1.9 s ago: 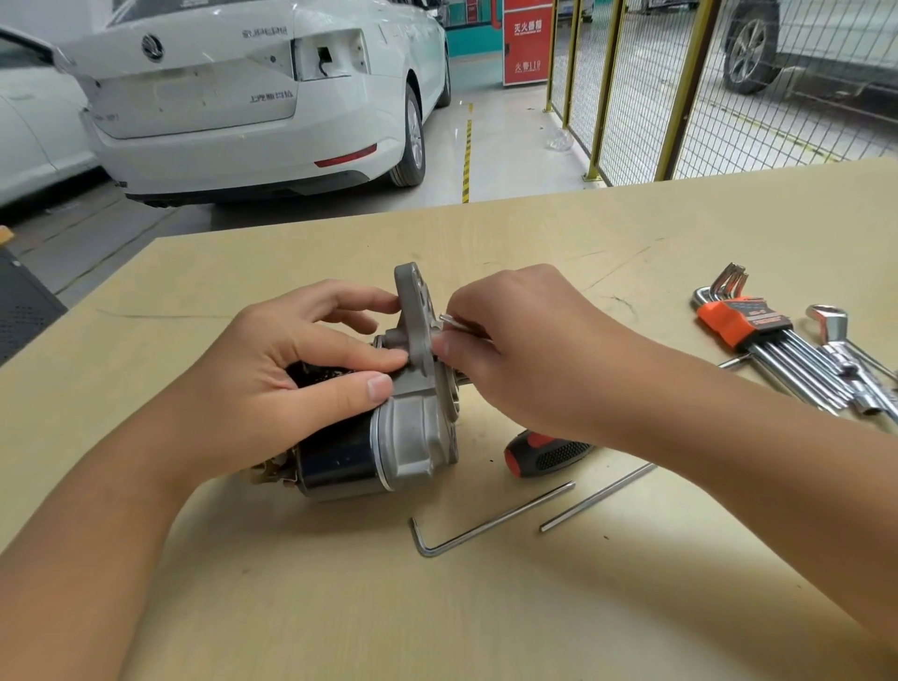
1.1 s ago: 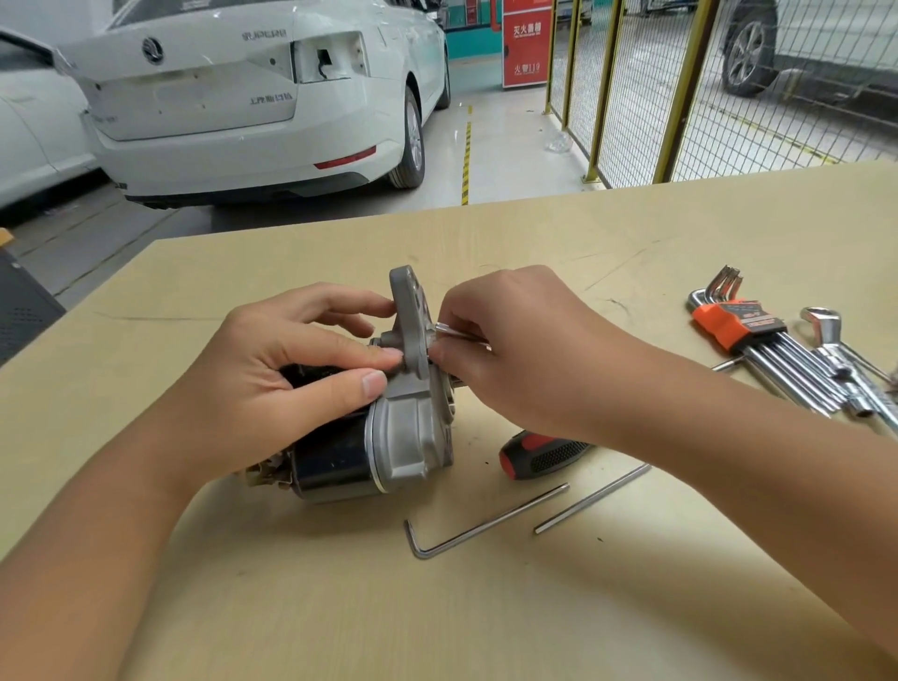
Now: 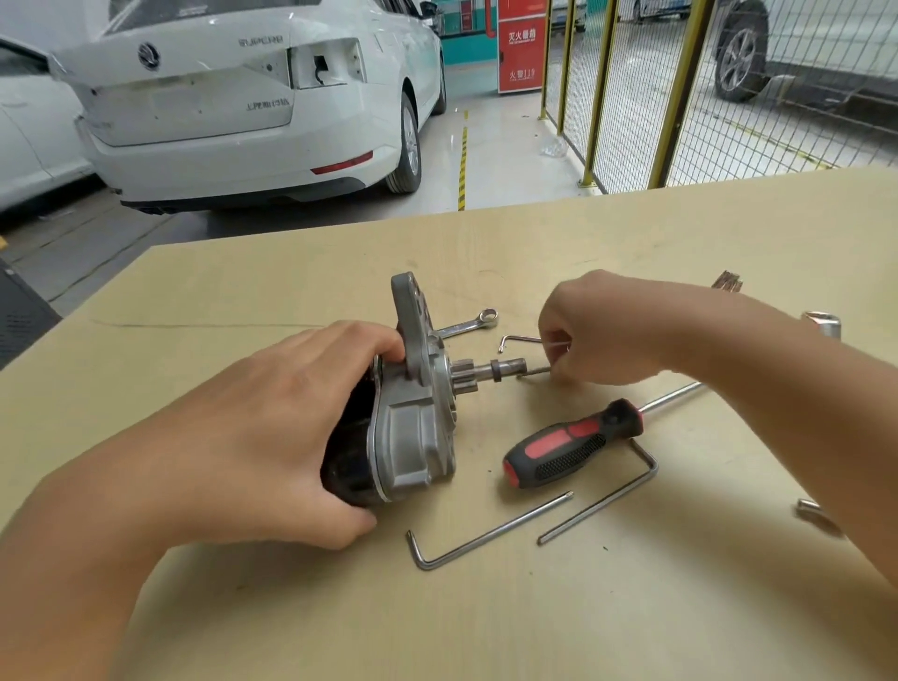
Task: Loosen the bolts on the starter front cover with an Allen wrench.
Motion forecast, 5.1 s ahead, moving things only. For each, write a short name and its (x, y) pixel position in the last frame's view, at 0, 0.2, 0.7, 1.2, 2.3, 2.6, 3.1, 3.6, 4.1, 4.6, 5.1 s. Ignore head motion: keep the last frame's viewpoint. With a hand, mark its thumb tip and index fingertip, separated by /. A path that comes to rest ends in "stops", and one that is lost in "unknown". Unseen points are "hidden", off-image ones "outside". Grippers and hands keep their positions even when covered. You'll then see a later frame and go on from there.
starter motor: (386, 418) (377, 404) (353, 362) (354, 356) (361, 337) stops
silver Allen wrench: (558, 344) (559, 349) (514, 297) (483, 309) (464, 351) (449, 368) (436, 354) (428, 359) (429, 355) (436, 370) (437, 368)
long silver bolt: (536, 372) (535, 375) (387, 404) stops
left hand: (364, 531)/(415, 370) (354, 494)/(412, 354) (321, 393)/(406, 336) (347, 361)/(391, 297) (392, 374)/(382, 256) (392, 365)/(367, 249) (386, 356)/(368, 244) (386, 361)/(368, 245) (385, 364)/(372, 244) (397, 376)/(375, 241) (390, 373)/(374, 242)
right hand: (567, 353)/(567, 365) (562, 375)/(567, 376) (498, 298)/(501, 329) (488, 306)/(479, 322) (442, 356)/(460, 369) (463, 367)/(471, 385) (441, 358)/(455, 375) (434, 370)/(453, 382) (440, 347)/(468, 373) (447, 384)/(471, 393) (448, 365)/(481, 379)

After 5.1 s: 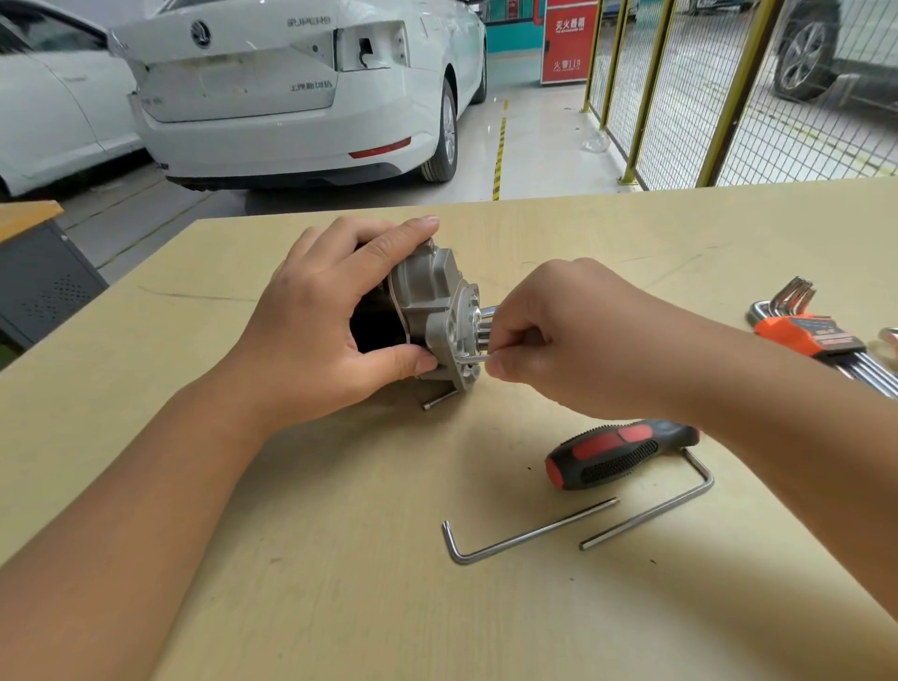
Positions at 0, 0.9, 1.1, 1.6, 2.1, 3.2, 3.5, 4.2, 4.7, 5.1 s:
starter motor: (406, 317) (393, 280) (388, 280) (407, 313) (385, 308) (373, 311) (374, 315) (395, 307) (362, 297) (363, 286)
silver Allen wrench: (483, 358) (513, 351) (536, 341) (511, 342) (517, 354) (521, 337) (528, 344) (533, 325) (528, 292) (537, 290)
left hand: (434, 360)/(427, 224) (487, 336)/(467, 346) (472, 328)/(457, 342) (449, 389)/(442, 257) (407, 334)/(336, 192) (351, 341)/(350, 276) (360, 339)/(312, 227) (432, 367)/(404, 246) (394, 227)/(381, 249) (390, 313)/(374, 276)
right hand: (494, 356)/(528, 373) (522, 361)/(520, 339) (564, 386)/(572, 390) (538, 337)/(533, 376) (555, 349)/(561, 390) (562, 326)/(553, 358) (564, 332)/(554, 360) (572, 309)/(562, 336) (584, 280)/(572, 308) (579, 278)/(567, 310)

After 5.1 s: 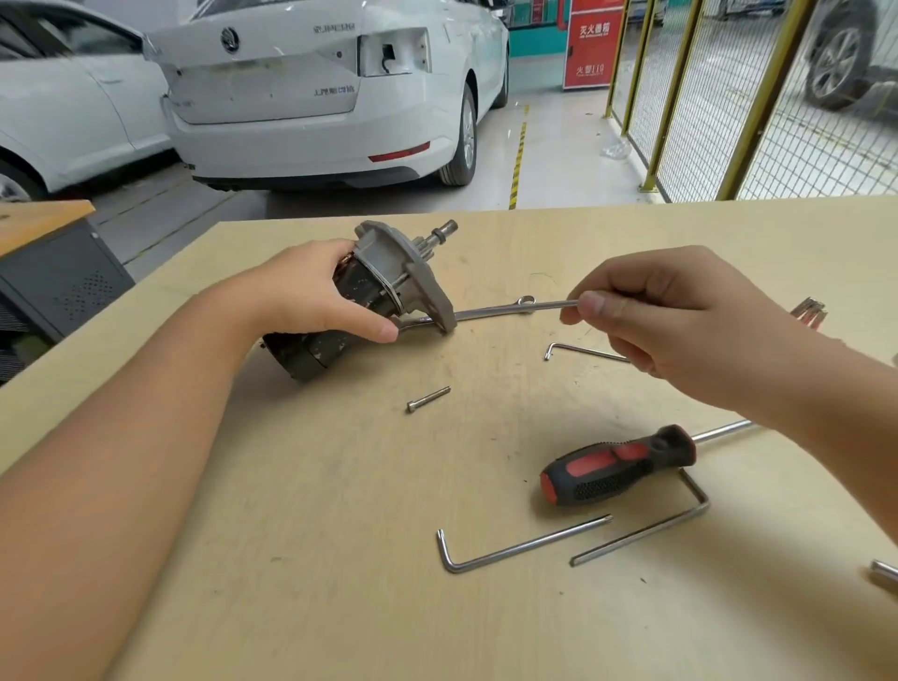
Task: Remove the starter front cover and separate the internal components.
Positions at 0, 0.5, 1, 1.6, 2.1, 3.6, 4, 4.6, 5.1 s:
starter motor: (372, 295) (338, 313) (363, 354) (421, 380) (466, 388) hidden hidden hidden (487, 382)
silver Allen wrench: (540, 306) (594, 322) (591, 346) (577, 337) (581, 329) hidden hidden hidden (574, 460)
left hand: (397, 323)/(384, 284) (300, 359)/(347, 298) (322, 388)/(392, 308) (398, 398)/(468, 311) (429, 420)/(501, 319) unknown
right hand: (583, 295)/(569, 327) (651, 322)/(615, 336) (629, 340)/(611, 349) (612, 340)/(603, 368) (628, 340)/(615, 368) unknown

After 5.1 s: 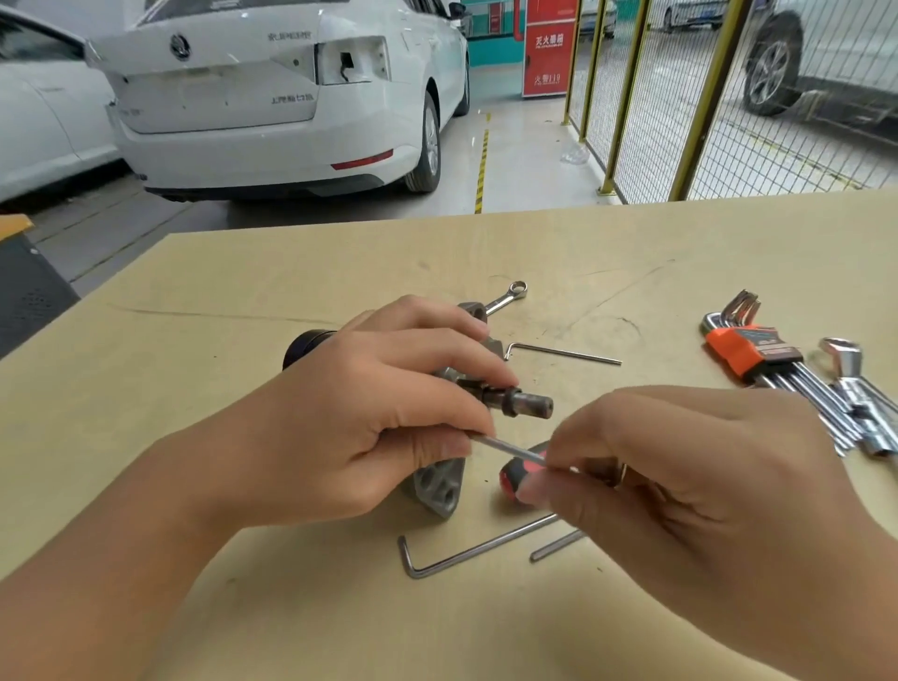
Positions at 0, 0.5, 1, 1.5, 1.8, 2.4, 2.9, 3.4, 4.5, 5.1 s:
starter motor: (438, 382) (421, 402) (425, 400) (435, 398) (442, 391) (449, 390) (452, 386) (451, 385) (455, 379) (453, 378)
silver Allen wrench: (525, 454) (501, 453) (514, 471) (508, 481) (504, 480) (497, 474) (505, 461) (526, 453) (531, 480) (521, 472)
left hand: (468, 423)/(478, 428) (470, 423)/(457, 429) (481, 426)/(475, 432) (468, 431)/(450, 435) (474, 441)/(484, 442) (488, 424)/(462, 435) (475, 410)/(483, 425) (479, 406)/(446, 416) (477, 420)/(450, 435) (481, 412)/(493, 425)

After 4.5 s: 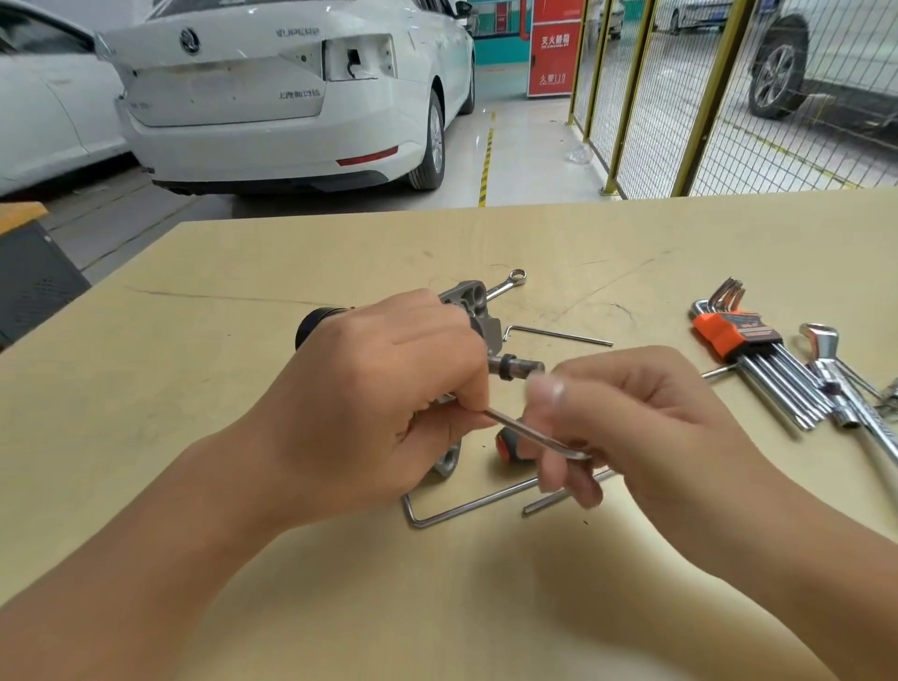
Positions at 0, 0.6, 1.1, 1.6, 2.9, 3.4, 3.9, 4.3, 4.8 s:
starter motor: (456, 344) (454, 343) (456, 341) (457, 344) (458, 341) (451, 341) (438, 345) (436, 344) (408, 364)
silver Allen wrench: (522, 428) (514, 422) (505, 414) (531, 409) (528, 426) (507, 413) (503, 420) (485, 435) (479, 410)
left hand: (476, 382)/(451, 395) (479, 374)/(490, 388) (482, 386)/(490, 388) (479, 382)/(490, 377) (495, 394)/(496, 394) (496, 377)/(476, 394) (479, 402)/(484, 400) (461, 404)/(471, 411) (407, 370)/(389, 332)
right hand: (536, 402)/(533, 466) (523, 438)/(521, 478) (508, 430)/(533, 482) (571, 342)/(516, 448) (516, 428)/(522, 468) (498, 414)/(528, 448) (505, 415)/(531, 463) (464, 411)/(516, 453) (514, 406)/(509, 434)

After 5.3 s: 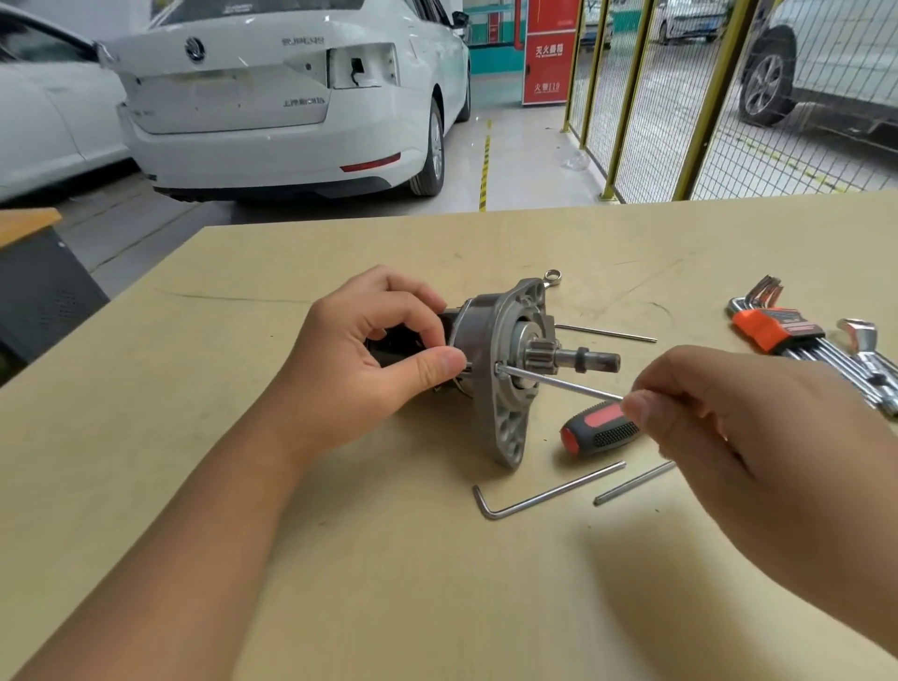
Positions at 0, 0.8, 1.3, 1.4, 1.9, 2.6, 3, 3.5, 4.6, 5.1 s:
starter motor: (480, 358) (471, 354) (469, 355) (469, 356) (467, 355) (458, 351) (467, 353) (494, 357) (435, 291) (349, 269)
silver Allen wrench: (575, 388) (554, 394) (527, 377) (532, 381) (612, 318) (504, 352) (522, 353) (612, 256) (606, 304) (543, 377)
left hand: (458, 360)/(439, 357) (471, 444)/(464, 323) (466, 462)/(480, 343) (460, 458)/(476, 338) (476, 472)/(474, 331) (456, 477)/(487, 353) (480, 480)/(489, 359) (464, 439)/(492, 287) (469, 326)/(415, 238) (384, 288)/(330, 224)
right hand: (638, 392)/(643, 428) (553, 405)/(611, 408) (550, 379)/(573, 400) (545, 388)/(569, 401) (616, 337)/(654, 348) (518, 377)/(522, 378) (500, 357)/(527, 378) (594, 270)/(615, 305) (598, 312)/(607, 336) (539, 377)/(548, 380)

